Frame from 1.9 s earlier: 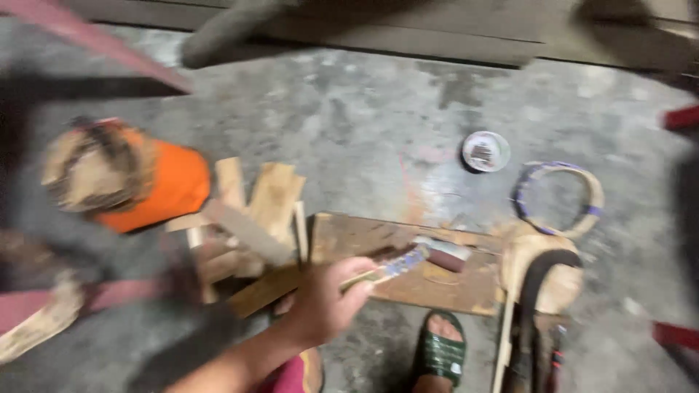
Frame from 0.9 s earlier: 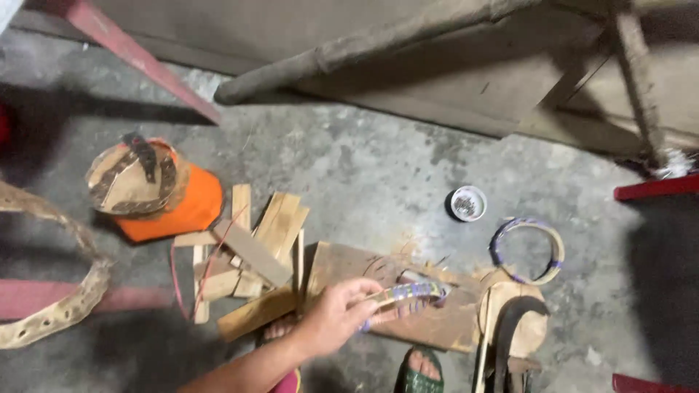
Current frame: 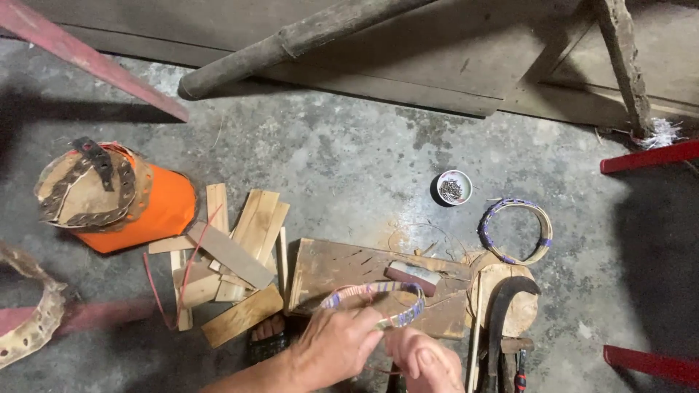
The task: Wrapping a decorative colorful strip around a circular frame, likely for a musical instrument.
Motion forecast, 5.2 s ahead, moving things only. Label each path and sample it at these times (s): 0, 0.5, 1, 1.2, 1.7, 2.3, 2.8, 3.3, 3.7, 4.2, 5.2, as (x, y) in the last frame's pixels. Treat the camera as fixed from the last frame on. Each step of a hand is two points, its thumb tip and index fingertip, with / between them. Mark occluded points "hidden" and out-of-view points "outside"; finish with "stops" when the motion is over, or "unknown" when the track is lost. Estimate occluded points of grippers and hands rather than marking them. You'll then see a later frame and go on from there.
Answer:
bamboo hoop with purple and pink wrapping: (374, 305) (376, 301) (349, 290) (364, 288) (394, 317) (362, 323) (371, 327) (368, 285) (379, 315) (366, 324) (384, 295)
thin pink wrapping strip: (389, 327) (380, 335) (362, 325) (358, 321) (383, 319) outside (372, 331) (368, 325) outside outside (365, 330)
left hand: (375, 329)/(378, 319) (379, 356)/(370, 360) (354, 316)/(359, 312) (352, 311)/(360, 300) (365, 327)/(373, 322) (385, 353)/(378, 358) (384, 360)/(384, 355) (354, 309)/(363, 296) (359, 326)/(367, 314) (385, 359)/(369, 360) (358, 315)/(365, 314)
right hand: (422, 351)/(420, 375) (376, 301)/(389, 319) (416, 270)/(415, 258) (375, 335)/(378, 310) (412, 352)/(404, 381) (387, 338)/(394, 365) (360, 298)/(374, 321) (374, 354)/(371, 329) (415, 362)/(408, 389) (393, 350)/(391, 379) (372, 342)/(371, 324)

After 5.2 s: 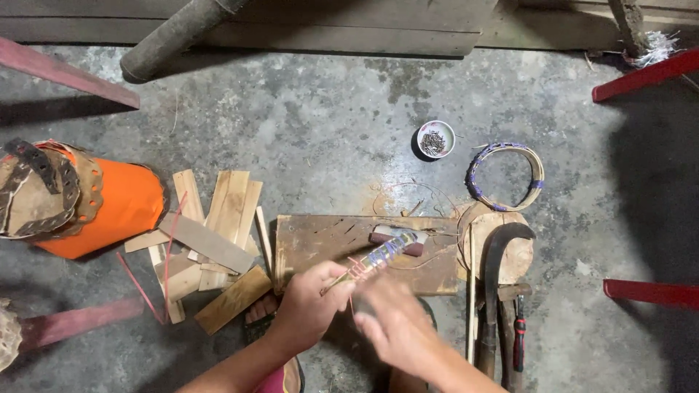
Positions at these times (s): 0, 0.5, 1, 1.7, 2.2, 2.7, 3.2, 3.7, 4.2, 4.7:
bamboo hoop with purple and pink wrapping: (369, 262) (358, 261) (370, 297) (371, 303) (355, 263) (382, 298) (370, 300) (360, 307) (376, 290) (365, 293)
thin pink wrapping strip: (354, 300) (374, 313) (366, 314) (382, 319) (361, 335) (374, 296) (375, 306) (350, 338) (379, 315) (381, 293)
left hand: (344, 287)/(352, 284) (342, 287)/(348, 285) (351, 304)/(343, 312) (385, 346)/(377, 343) (340, 293)/(344, 289) (357, 318)/(363, 321) (353, 312)/(348, 313) (345, 310)/(333, 307) (369, 366)/(367, 364) (372, 332)/(367, 328)
right hand: (361, 312)/(360, 293) (398, 342)/(391, 356) (401, 343)/(398, 368) (354, 268)/(363, 282) (404, 288)/(390, 289) (399, 349)/(392, 372) (395, 350)/(393, 373) (357, 377)/outside (381, 284)/(385, 290) (384, 263)/(394, 276)

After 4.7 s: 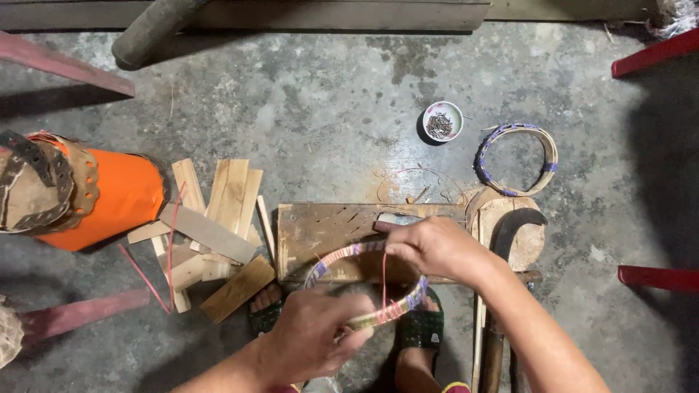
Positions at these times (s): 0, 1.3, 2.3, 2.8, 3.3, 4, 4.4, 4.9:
bamboo hoop with purple and pink wrapping: (366, 284) (370, 254) (372, 271) (365, 279) (372, 280) (376, 265) (371, 263) (357, 273)
thin pink wrapping strip: (384, 279) (353, 317) (370, 303) (380, 293) (368, 271) (378, 291) (365, 309) (372, 314)
left hand: (372, 325)/(368, 320) (350, 284)/(352, 285) (364, 304)/(361, 307) (376, 332)/(374, 309) (372, 315)/(373, 309) (359, 295)/(371, 271) (359, 289)/(369, 262) (368, 291)/(348, 301)
right hand: (387, 250)/(398, 262) (368, 331)/(352, 338) (396, 336)/(393, 358) (374, 243)/(387, 270) (360, 225)/(372, 244) (384, 325)/(381, 321) (373, 334)/(373, 332) (399, 332)/(405, 355)

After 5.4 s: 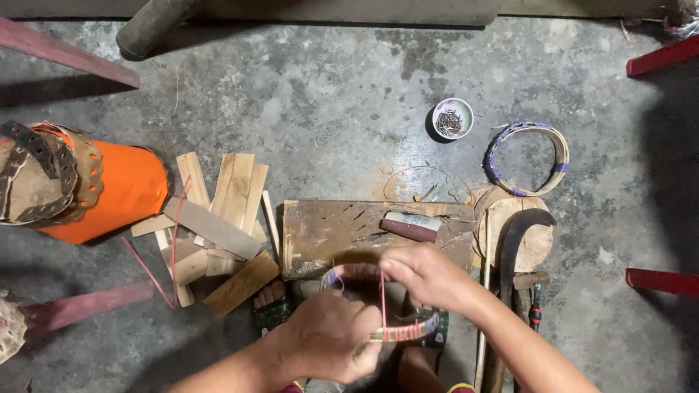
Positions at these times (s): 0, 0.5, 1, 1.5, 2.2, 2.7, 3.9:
bamboo hoop with purple and pink wrapping: (380, 302) (366, 255) (386, 274) (382, 265) (370, 278) (375, 281) (399, 296)
thin pink wrapping strip: (383, 300) (372, 320) (365, 303) (386, 313) (383, 306) (376, 300) (391, 297)
left hand: (375, 334)/(367, 334) (359, 288)/(360, 287) (364, 283)/(368, 282) (369, 295)/(370, 295) (379, 311)/(368, 315) (393, 330)/(380, 327) (370, 314)/(377, 316)
right hand: (382, 264)/(396, 283) (423, 268)/(411, 263) (367, 316)/(359, 309) (399, 339)/(399, 353) (395, 343)/(391, 362) (369, 270)/(387, 285) (437, 323)/(432, 339)

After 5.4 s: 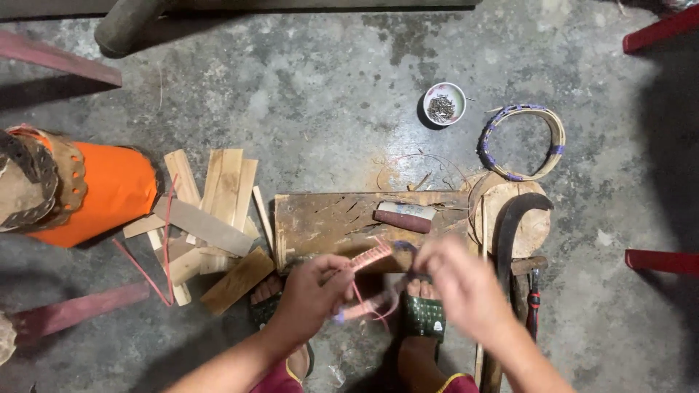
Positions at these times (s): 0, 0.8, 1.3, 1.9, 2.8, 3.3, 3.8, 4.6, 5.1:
bamboo hoop with purple and pink wrapping: (374, 282) (386, 273) (360, 267) (368, 282) (400, 263) (399, 263) (389, 241) (372, 242) (379, 246)
thin pink wrapping strip: (368, 308) (375, 285) (378, 299) (379, 296) (379, 290) (377, 287) (395, 292) (390, 288) (385, 284)
left hand: (351, 279)/(358, 279) (371, 296)/(372, 292) (371, 297)/(365, 301) (386, 330)/(383, 319) (370, 282)/(372, 297) (371, 280)/(373, 299) (380, 306)/(382, 318) (381, 301)/(387, 311) (379, 298)/(391, 305)
right hand: (435, 260)/(416, 255) (409, 304)/(401, 313) (401, 324)/(396, 336) (370, 265)/(371, 279) (382, 306)/(382, 306) (375, 309)/(373, 304) (410, 296)/(408, 288) (404, 277)/(399, 275) (409, 271)/(407, 271)

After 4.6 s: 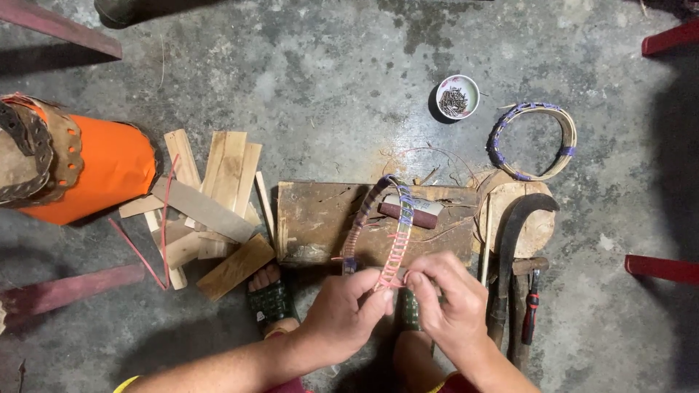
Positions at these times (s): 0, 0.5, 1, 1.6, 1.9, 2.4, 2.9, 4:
bamboo hoop with purple and pink wrapping: (378, 235) (385, 239) (389, 244) stops
right hand: (409, 272)/(405, 270) (416, 267)/(414, 266) (417, 266)/(412, 262) (418, 273)/(410, 267) (416, 273)/(409, 264) (414, 278)/(407, 255) (417, 272)/(409, 265) (415, 276)/(410, 271)

